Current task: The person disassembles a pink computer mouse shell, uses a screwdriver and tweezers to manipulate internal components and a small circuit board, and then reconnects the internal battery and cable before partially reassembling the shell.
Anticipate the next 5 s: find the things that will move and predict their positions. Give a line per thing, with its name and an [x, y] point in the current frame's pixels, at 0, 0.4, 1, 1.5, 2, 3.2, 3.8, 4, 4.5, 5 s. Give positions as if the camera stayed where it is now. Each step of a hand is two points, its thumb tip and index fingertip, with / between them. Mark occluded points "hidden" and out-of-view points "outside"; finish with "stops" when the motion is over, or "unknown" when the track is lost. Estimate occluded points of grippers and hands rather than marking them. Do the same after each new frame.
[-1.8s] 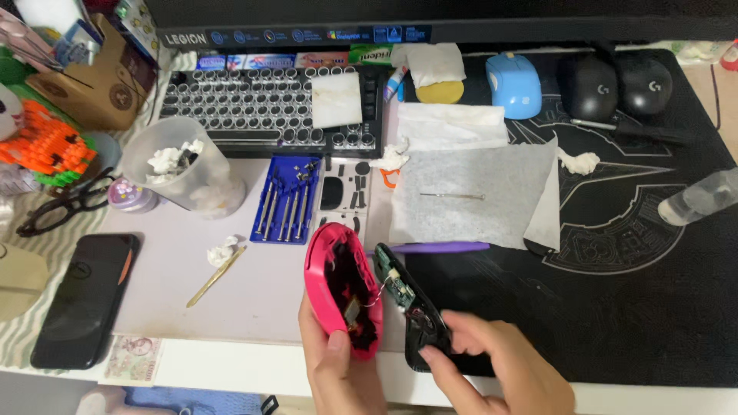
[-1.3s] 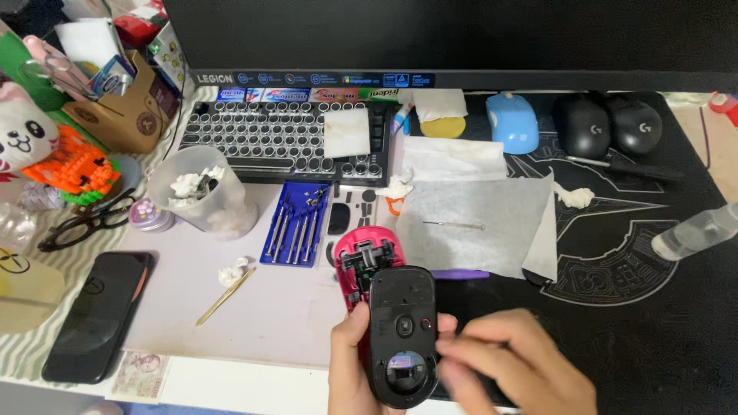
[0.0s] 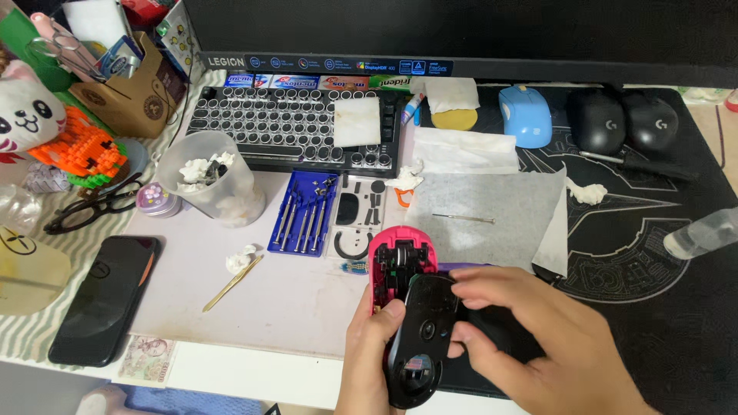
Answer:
pink mouse top shell: [395, 274] [381, 274] [384, 276] [378, 274] [377, 277] [377, 280] [377, 277] [374, 280] [380, 287] [411, 288]
black mouse base with circuit board: [421, 340] [422, 325] [423, 331] [420, 329] [419, 331] [420, 334] [422, 332] [421, 334] [428, 321] [464, 305]
small silver and yellow battery: hidden hidden hidden hidden hidden hidden hidden hidden [393, 310] [421, 309]
left hand: [401, 305]/[420, 276] [397, 289]/[417, 265] [398, 295]/[422, 268] [395, 291]/[422, 266] [398, 281]/[428, 259] [394, 295]/[431, 272] [383, 304]/[411, 278] [382, 304]/[408, 274] [375, 296]/[399, 255] [407, 306]/[399, 254]
right hand: [451, 341]/[453, 290] [420, 408]/[435, 307] [436, 393]/[443, 307] [434, 395]/[434, 318] [471, 371]/[465, 317] [469, 363]/[440, 327] [487, 356]/[462, 320] [478, 375]/[458, 325] [471, 351]/[460, 295] [481, 365]/[473, 295]

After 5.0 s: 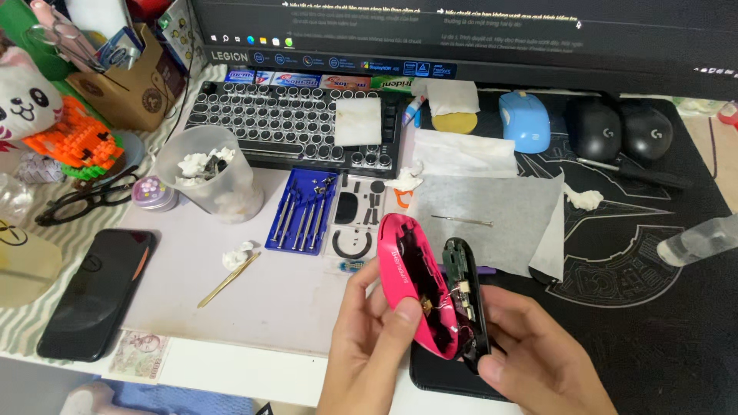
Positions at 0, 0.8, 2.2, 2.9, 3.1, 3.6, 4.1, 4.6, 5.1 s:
pink mouse top shell: [415, 286] [401, 283] [373, 294] [403, 308] [402, 305] [405, 303] [408, 303] [398, 301] [401, 302]
black mouse base with circuit board: [466, 304] [466, 304] [456, 325] [471, 347] [475, 344] [481, 338] stops
small silver and yellow battery: [424, 307] [411, 302] [382, 318] [404, 330] [405, 328] [410, 326] [412, 326] [399, 324] [405, 324]
left hand: [411, 303]/[403, 252] [385, 289]/[404, 260] [442, 332]/[403, 263] [440, 364]/[430, 276] [430, 372]/[420, 257] [435, 388]/[407, 250] [383, 315]/[416, 247] [366, 299]/[401, 248] [384, 315]/[406, 245]
right hand: [482, 364]/[474, 295] [479, 363]/[501, 304] [478, 381]/[475, 307] [485, 384]/[473, 290] [487, 385]/[481, 289] [491, 372]/[476, 286] [494, 380]/[494, 287] [477, 388]/[496, 293] [482, 378]/[492, 289]

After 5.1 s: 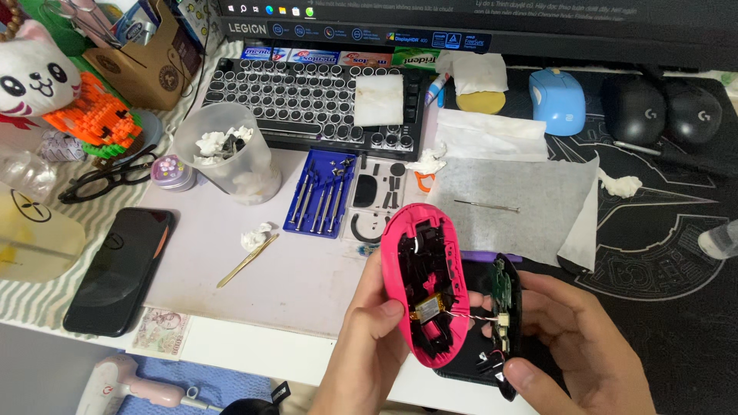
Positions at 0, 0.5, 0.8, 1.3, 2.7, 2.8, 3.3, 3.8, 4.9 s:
pink mouse top shell: [424, 286] [431, 283] [462, 298] [453, 294] [463, 287] [465, 285] [484, 285] [478, 276] [419, 305]
black mouse base with circuit board: [505, 325] [504, 321] [499, 314] [490, 312] [514, 300] stops
small silver and yellow battery: [428, 309] [437, 306] hidden hidden [469, 308] [473, 309] [477, 312] [483, 325] [479, 344]
left hand: [408, 299]/[429, 228] [421, 298]/[425, 224] [478, 334]/[451, 242] [454, 318]/[447, 242] [457, 319]/[466, 244] [461, 323]/[466, 244] [491, 305]/[482, 234] [488, 298]/[472, 233] [401, 304]/[422, 264]
right hand: [506, 367]/[520, 276] [508, 360]/[520, 275] [505, 356]/[518, 273] [496, 360]/[520, 278] [505, 334]/[486, 300] [490, 330]/[474, 286] [492, 311]/[488, 286] [496, 303]/[503, 236] [525, 322]/[500, 313]

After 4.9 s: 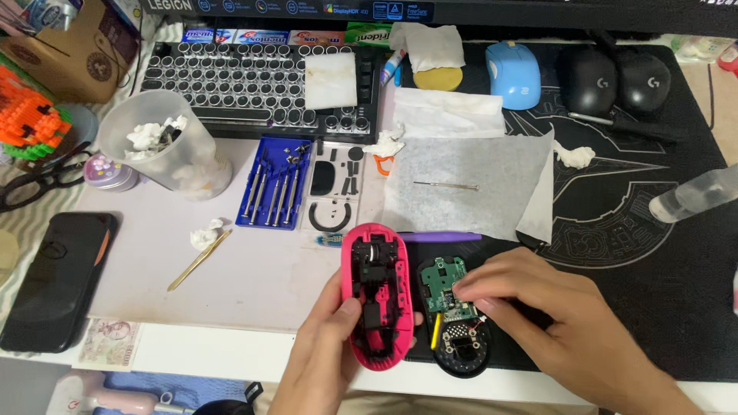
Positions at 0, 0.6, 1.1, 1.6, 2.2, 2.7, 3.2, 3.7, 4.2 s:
pink mouse top shell: [377, 296] [361, 286] [384, 279] [426, 277] [435, 289] [416, 310] [413, 310] [426, 323] [441, 310]
black mouse base with circuit board: [453, 316] [453, 316] [453, 316] [478, 329] [496, 345] [475, 372] [454, 363] [463, 373] [469, 362]
small silver and yellow battery: [437, 331] [437, 336] [497, 303] [485, 302] [463, 304] [435, 335] [434, 314] [434, 307] hidden
left hand: [356, 297]/[380, 253] [340, 296]/[354, 242] [370, 280]/[362, 223] [497, 376]/[398, 217] [497, 399]/[456, 223] outside/[460, 254] [438, 406]/[458, 248] [468, 411]/[484, 271] [489, 398]/[471, 281]
right hand: [481, 305]/[457, 297] [438, 322]/[415, 331] [503, 297]/[491, 296] [495, 305]/[476, 294] [492, 285]/[455, 293] [464, 313]/[427, 328] [455, 314]/[395, 308] [450, 301]/[419, 282] [452, 303]/[417, 265]

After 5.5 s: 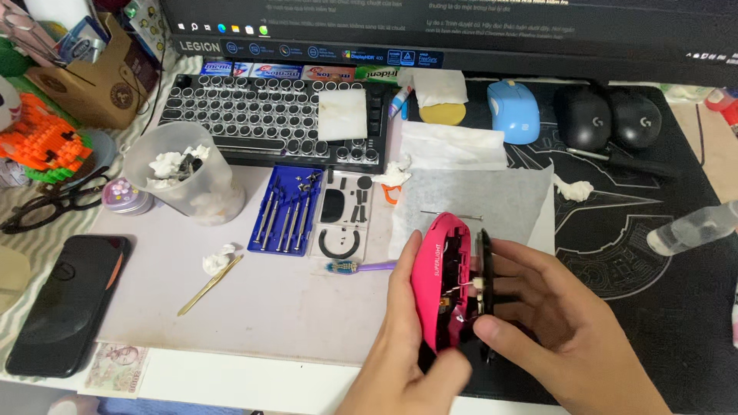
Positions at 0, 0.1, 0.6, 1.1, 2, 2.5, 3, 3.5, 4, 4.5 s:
pink mouse top shell: [442, 282] [441, 284] [435, 286] [435, 285] [427, 277] [427, 283] [434, 273] [450, 272] stops
black mouse base with circuit board: [484, 294] [480, 296] [474, 302] [478, 300] [473, 310] [468, 306] [463, 322] [456, 321] [450, 326] [447, 326]
small silver and yellow battery: [445, 303] [440, 306] [430, 302] [425, 301] [420, 303] [430, 307] hidden hidden hidden hidden
left hand: [453, 350]/[419, 228] [447, 332]/[413, 232] [433, 309]/[424, 229] [435, 297]/[426, 232] [438, 306]/[411, 221] [441, 331]/[390, 232] [426, 313]/[425, 251] [412, 292]/[425, 243] [414, 289]/[430, 251] [416, 288]/[432, 253]
right hand: [481, 330]/[487, 246] [477, 331]/[486, 247] [462, 348]/[489, 261] [454, 357]/[493, 264] [457, 364]/[494, 272] [471, 340]/[484, 267] [466, 351]/[475, 241] [458, 351]/[477, 284] [473, 346]/[478, 305] [488, 331]/[482, 308]

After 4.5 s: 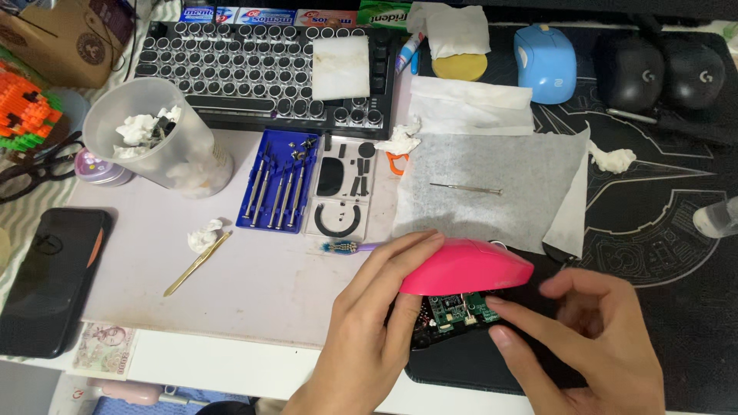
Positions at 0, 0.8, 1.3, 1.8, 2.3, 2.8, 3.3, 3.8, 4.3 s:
pink mouse top shell: [466, 267] [466, 267] [467, 260] [465, 259] [469, 269] [467, 269] [488, 291] [482, 313] [487, 335]
black mouse base with circuit board: [455, 317] [460, 316] [460, 316] [460, 316] [460, 316] [460, 316] [481, 344] [485, 360] [481, 382]
small silver and yellow battery: hidden hidden hidden [446, 263] [449, 272] [445, 270] [459, 292] hidden hidden
left hand: [421, 280]/[442, 238] [419, 284]/[440, 238] [427, 273]/[430, 230] [434, 259]/[442, 237] [438, 261]/[454, 258] [431, 265]/[437, 242] [443, 308]/[435, 236] [438, 369]/[455, 348] [444, 385]/[459, 383]
right hand: [502, 322]/[497, 297] [482, 298]/[471, 282] [485, 289]/[482, 284] [492, 268]/[480, 273] [496, 271]/[477, 277] [500, 274]/[480, 270] [519, 343]/[508, 320] [500, 377]/[510, 337] [487, 390]/[508, 362]

